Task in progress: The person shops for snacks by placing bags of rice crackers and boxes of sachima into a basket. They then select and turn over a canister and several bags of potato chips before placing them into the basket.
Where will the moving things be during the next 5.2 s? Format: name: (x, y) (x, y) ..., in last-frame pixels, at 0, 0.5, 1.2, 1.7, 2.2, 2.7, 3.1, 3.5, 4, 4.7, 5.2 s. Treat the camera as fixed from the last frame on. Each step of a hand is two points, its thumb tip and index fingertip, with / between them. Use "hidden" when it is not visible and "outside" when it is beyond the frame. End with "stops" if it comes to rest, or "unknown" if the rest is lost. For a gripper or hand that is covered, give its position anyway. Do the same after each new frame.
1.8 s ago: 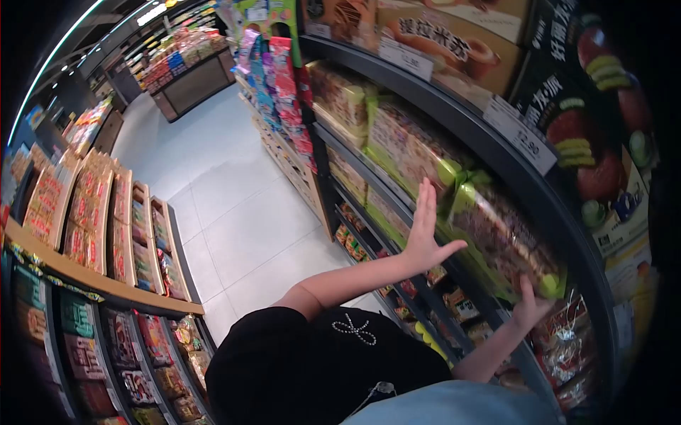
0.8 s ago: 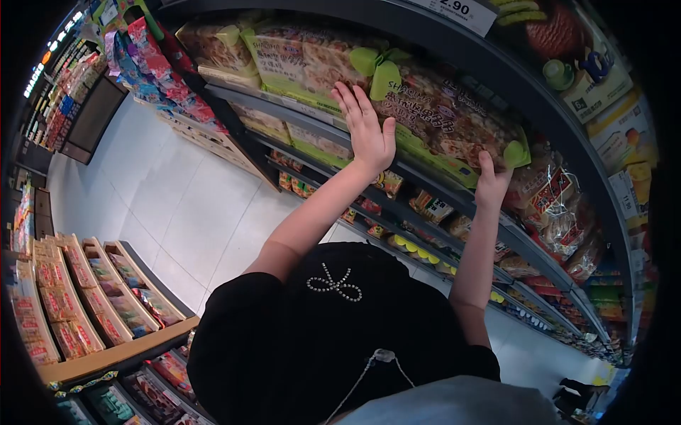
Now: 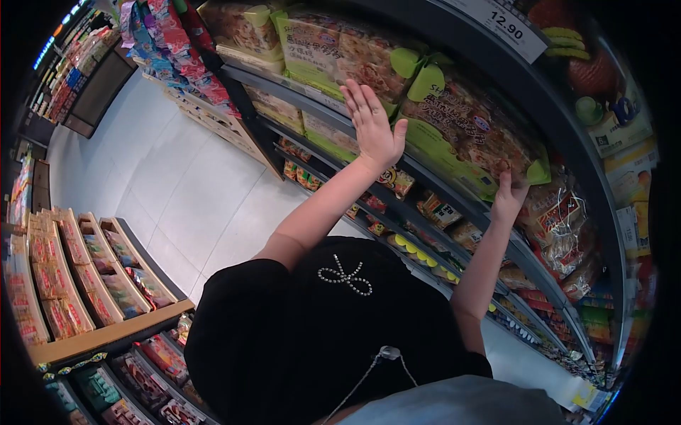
black shopping basket with red handle: hidden hidden (417, 381) (406, 384) (410, 396) (413, 401) (417, 400) (416, 393) (412, 386) (413, 379) (423, 376)
left hand: (405, 118)/(362, 85) (348, 76)/(301, 62) (323, 233)/(327, 222) (333, 235)/(340, 227) (333, 265)/(341, 254) (384, 346)/(398, 342) (379, 389)/(387, 396) (385, 384)/(384, 382) (380, 382)/(379, 380) (381, 375)/(382, 374) (395, 370)/(393, 367)
right hand: (501, 169)/(520, 157) (483, 176)/(510, 165) (426, 326)/(449, 334) (385, 394)/(395, 417) (393, 399)/(392, 403) (375, 399)/(375, 401) (371, 396)/(372, 398) (375, 392)/(375, 395) (370, 389)/(371, 393) (370, 381)/(374, 385) (387, 376)/(388, 382)

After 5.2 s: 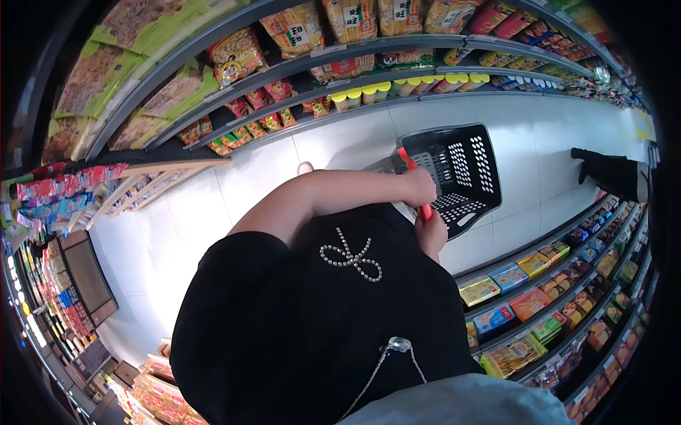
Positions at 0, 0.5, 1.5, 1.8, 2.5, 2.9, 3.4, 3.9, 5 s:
black shopping basket with red handle: (449, 178) (459, 188) (483, 135) (497, 120) (523, 120) (538, 124) (547, 125) (554, 119) (567, 107)
left hand: (420, 199)/(417, 198) (423, 207)/(419, 204) (434, 170)/(436, 164) (451, 155)/(457, 150) (489, 146)/(492, 141) (509, 143)/(510, 139) (524, 143)/(526, 138) (537, 139)/(539, 132) (555, 122)/(556, 119)
right hand: (421, 212)/(428, 217) (424, 222)/(430, 225) (438, 184)/(447, 185) (453, 167)/(462, 168) (491, 164)/(495, 169) (510, 161)/(512, 162) (528, 157)/(529, 161) (541, 152)/(542, 156) (557, 138)/(557, 140)

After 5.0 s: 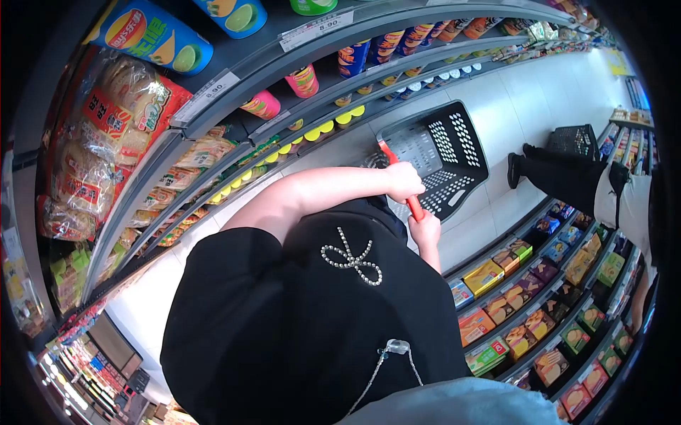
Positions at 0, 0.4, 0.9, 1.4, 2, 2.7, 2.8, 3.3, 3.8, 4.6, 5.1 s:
black shopping basket with red handle: (434, 159) (445, 160) (455, 161) stops
pink Lay's chip canister: (261, 104) (261, 104) (261, 104) (258, 102) (253, 104) (389, 149) (401, 140) (410, 149) (395, 141) stops
left hand: (403, 199)/(409, 191) (413, 194)/(417, 184) (422, 171)/(431, 160) (262, 94)/(216, 108) (268, 93)/(224, 105) (400, 142)/(399, 105) (419, 127)/(419, 101) (380, 105)/(436, 92) (381, 81)/(409, 84) (382, 82)/(403, 84) (381, 81)/(401, 83)
right hand: (411, 217)/(418, 215) (415, 210)/(423, 207) (428, 202)/(434, 197) (438, 200)/(441, 195) (438, 199)/(443, 196) (438, 205)/(451, 148) (415, 210)/(429, 151) (448, 208)/(401, 172) (413, 214)/(400, 161) (398, 217)/(396, 162) (390, 212)/(402, 157)

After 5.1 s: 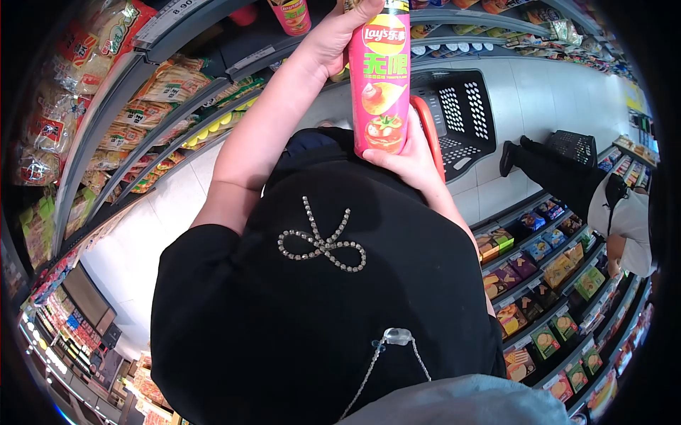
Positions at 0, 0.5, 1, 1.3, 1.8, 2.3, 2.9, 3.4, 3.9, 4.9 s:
pink Lay's chip canister: (381, 74) (368, 75) (373, 67) (371, 69) (382, 69) (366, 65) (391, 58) (374, 60) (372, 59) (332, 58)
left hand: outside/(397, 9) outside outside outside (394, 25)/(375, 8) (347, 31)/(395, 41) (376, 57)/(384, 33) (366, 71)/(394, 65) (361, 71)/(397, 66) (342, 86)/(331, 50)
right hand: (365, 154)/(389, 95) (390, 153)/(382, 100) (362, 146)/(401, 93) (361, 147)/(399, 95) (366, 140)/(398, 96) (383, 134)/(400, 88) (376, 132)/(396, 99) (362, 150)/(390, 100) (361, 150)/(383, 98) (398, 127)/(433, 99)

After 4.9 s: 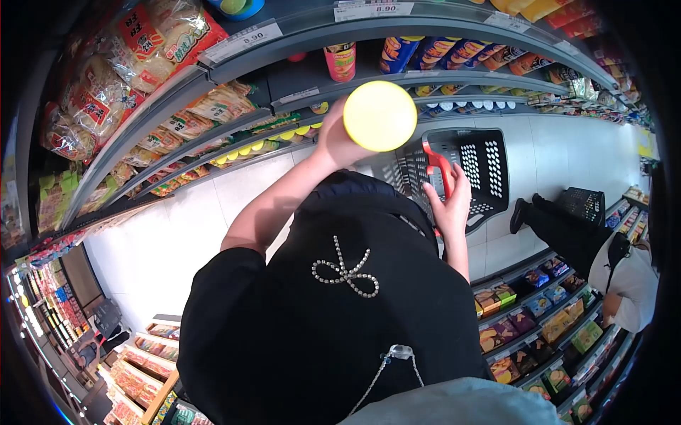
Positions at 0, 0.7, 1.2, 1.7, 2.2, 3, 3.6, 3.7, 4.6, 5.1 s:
black shopping basket with red handle: (462, 178) (460, 176) (462, 178) (459, 178) (464, 181) (518, 189) (544, 205) (549, 211) (580, 209) (592, 210)
pink Lay's chip canister: (378, 117) (298, 87) (291, 74) (293, 74) (295, 72) (295, 72) (295, 72) (295, 72) hidden hidden
left hand: (382, 144)/(378, 109) (305, 88)/(290, 69) (309, 87)/(290, 72) (305, 76)/(280, 59) (312, 116)/(299, 96) (456, 200)/(456, 196) (479, 198)/(480, 194) (482, 199)/(483, 193) (528, 189)/(528, 183) (553, 188)/(553, 181)
right hand: (425, 186)/(458, 164) (443, 207)/(452, 209) (443, 207)/(453, 209) (442, 212)/(453, 210) (444, 217)/(452, 220) (457, 214)/(463, 219) (481, 214)/(484, 216) (486, 215)/(488, 215) (531, 204)/(531, 204) (550, 195)/(550, 197)

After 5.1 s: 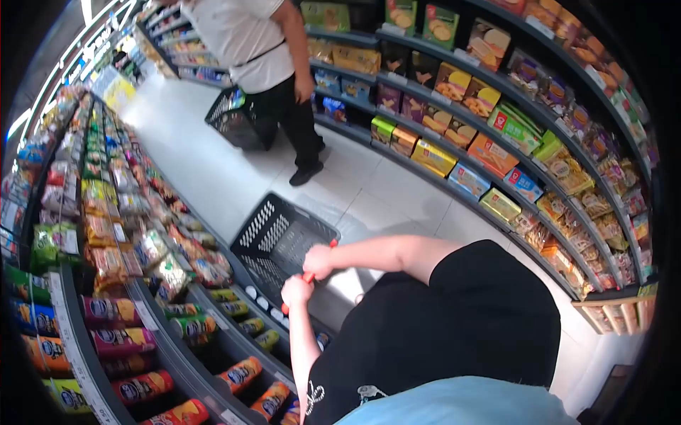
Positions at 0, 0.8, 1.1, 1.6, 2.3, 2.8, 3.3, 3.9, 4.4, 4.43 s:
black shopping basket with red handle: (285, 244) (221, 212) (204, 197) (181, 178) (165, 150) (163, 132) (157, 123) (149, 119) (147, 113) (147, 112)
left hand: (310, 279)/(303, 282) (247, 231)/(247, 232) (226, 209)/(226, 211) (198, 183)/(201, 187) (174, 160)/(175, 162) (166, 146)/(165, 149) (160, 134)/(159, 137) (154, 125)/(154, 127) (149, 118)/(150, 120) (149, 118)/(150, 120)
right hand: (319, 275)/(318, 270) (257, 223)/(258, 218) (234, 201)/(234, 198) (206, 178)/(209, 174) (182, 158)/(186, 154) (171, 144)/(174, 143) (164, 133)/(166, 131) (157, 123)/(160, 121) (153, 117)/(156, 115) (153, 117)/(156, 115)

